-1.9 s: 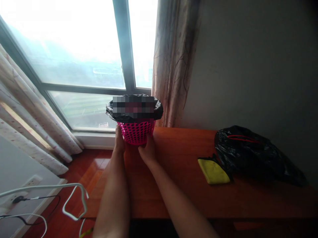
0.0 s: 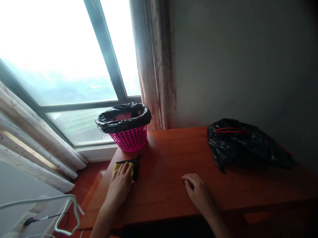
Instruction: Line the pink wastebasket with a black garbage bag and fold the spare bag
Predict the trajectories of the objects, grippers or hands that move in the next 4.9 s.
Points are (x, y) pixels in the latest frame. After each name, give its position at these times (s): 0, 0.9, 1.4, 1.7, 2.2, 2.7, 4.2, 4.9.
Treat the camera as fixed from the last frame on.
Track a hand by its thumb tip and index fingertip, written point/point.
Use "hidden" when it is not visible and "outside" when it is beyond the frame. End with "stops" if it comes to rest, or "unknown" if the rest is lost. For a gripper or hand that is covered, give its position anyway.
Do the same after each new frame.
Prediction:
yellow cloth with dark trim: (125, 171) (116, 169) stops
black garbage bag with red drawstring: (244, 145) (244, 145) (244, 145) (230, 146) (198, 163) (196, 164) stops
left hand: (128, 176)/(133, 165) (136, 172)/(140, 166) (171, 176)/(179, 176) (170, 176)/(178, 176) (162, 161)/(168, 158) (182, 146)/(189, 143) (183, 148)/(186, 143) (175, 145)/(176, 146)
right hand: (188, 181)/(182, 180) (196, 171)/(192, 165) (240, 131)/(237, 126) (220, 137)/(217, 135) (197, 149)/(192, 134) (203, 145)/(198, 143) (216, 151)/(212, 146) (231, 148)/(223, 144)

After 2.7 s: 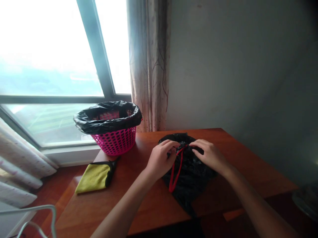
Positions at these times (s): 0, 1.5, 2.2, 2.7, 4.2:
left hand: (173, 151)/(181, 147) (175, 153)/(178, 147) (167, 149)/(168, 150) (162, 147)/(164, 156) (213, 213)/(217, 220)
right hand: (194, 149)/(189, 147) (207, 156)/(203, 151) (219, 152)/(211, 148) (220, 153)/(217, 151) (209, 170)/(203, 171)

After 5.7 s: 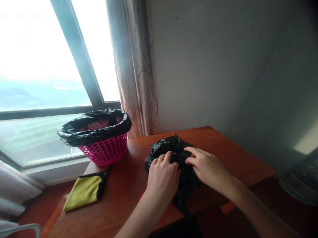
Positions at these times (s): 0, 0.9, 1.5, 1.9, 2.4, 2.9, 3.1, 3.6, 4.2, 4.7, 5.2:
dark grey garment: hidden hidden hidden (177, 162) (177, 162) (177, 162) (177, 162) (171, 159) (174, 145) (135, 115) (88, 79)
left hand: (177, 170)/(177, 170) (144, 170)/(149, 154) (160, 166)/(163, 156) (184, 190)/(183, 188) (186, 215)/(182, 206) (166, 172)/(165, 157) (165, 173)/(163, 157) (161, 170)/(158, 156) (155, 161)/(152, 151) (143, 159)/(145, 149) (96, 138)/(94, 131)
right hand: (193, 162)/(187, 165) (221, 162)/(208, 146) (211, 153)/(205, 145) (172, 142)/(168, 135) (162, 143)/(161, 144) (194, 154)/(184, 148) (192, 154)/(184, 149) (167, 170)/(165, 153) (179, 151)/(178, 134) unknown

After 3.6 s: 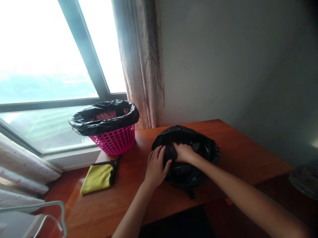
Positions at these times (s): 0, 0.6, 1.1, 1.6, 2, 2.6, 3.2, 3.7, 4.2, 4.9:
dark grey garment: (179, 151) (183, 137) (144, 105) (94, 66) (95, 108) (104, 120) stops
left hand: (169, 161)/(166, 148) (164, 152)/(160, 142) (153, 149)/(154, 140) (106, 128)/(103, 121) (107, 130)/(106, 127) (107, 131)/(106, 128) (108, 129)/(106, 126) (106, 135)/(107, 127) (152, 153)/(150, 148) (158, 155)/(157, 158)
right hand: (175, 161)/(173, 145) (189, 143)/(188, 125) unknown

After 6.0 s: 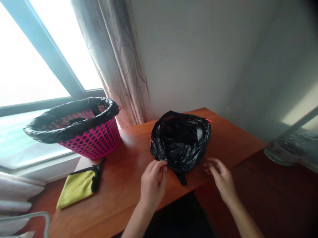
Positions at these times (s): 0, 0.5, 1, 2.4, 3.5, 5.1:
black garbage bag with red drawstring: (180, 143) (180, 141) (179, 140) (159, 144) (166, 146) (175, 158)
left hand: (165, 169)/(168, 166) (189, 175)/(188, 168) (171, 159)/(170, 159) (129, 171)/(125, 169) (114, 176)/(111, 171) (123, 179)/(120, 177)
right hand: (209, 163)/(207, 160) (194, 174)/(191, 174) (189, 182)/(185, 180) (200, 165)/(200, 161) (222, 147)/(223, 144) (241, 162)/(240, 160)

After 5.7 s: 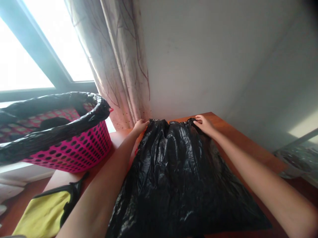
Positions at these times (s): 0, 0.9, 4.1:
black garbage bag with red drawstring: (176, 178) (172, 176) (169, 169)
left hand: (150, 122)/(149, 121) (138, 116)/(137, 115) (139, 115)/(142, 115)
right hand: (194, 122)/(195, 118) (207, 120)/(207, 121) (206, 164)/(202, 154)

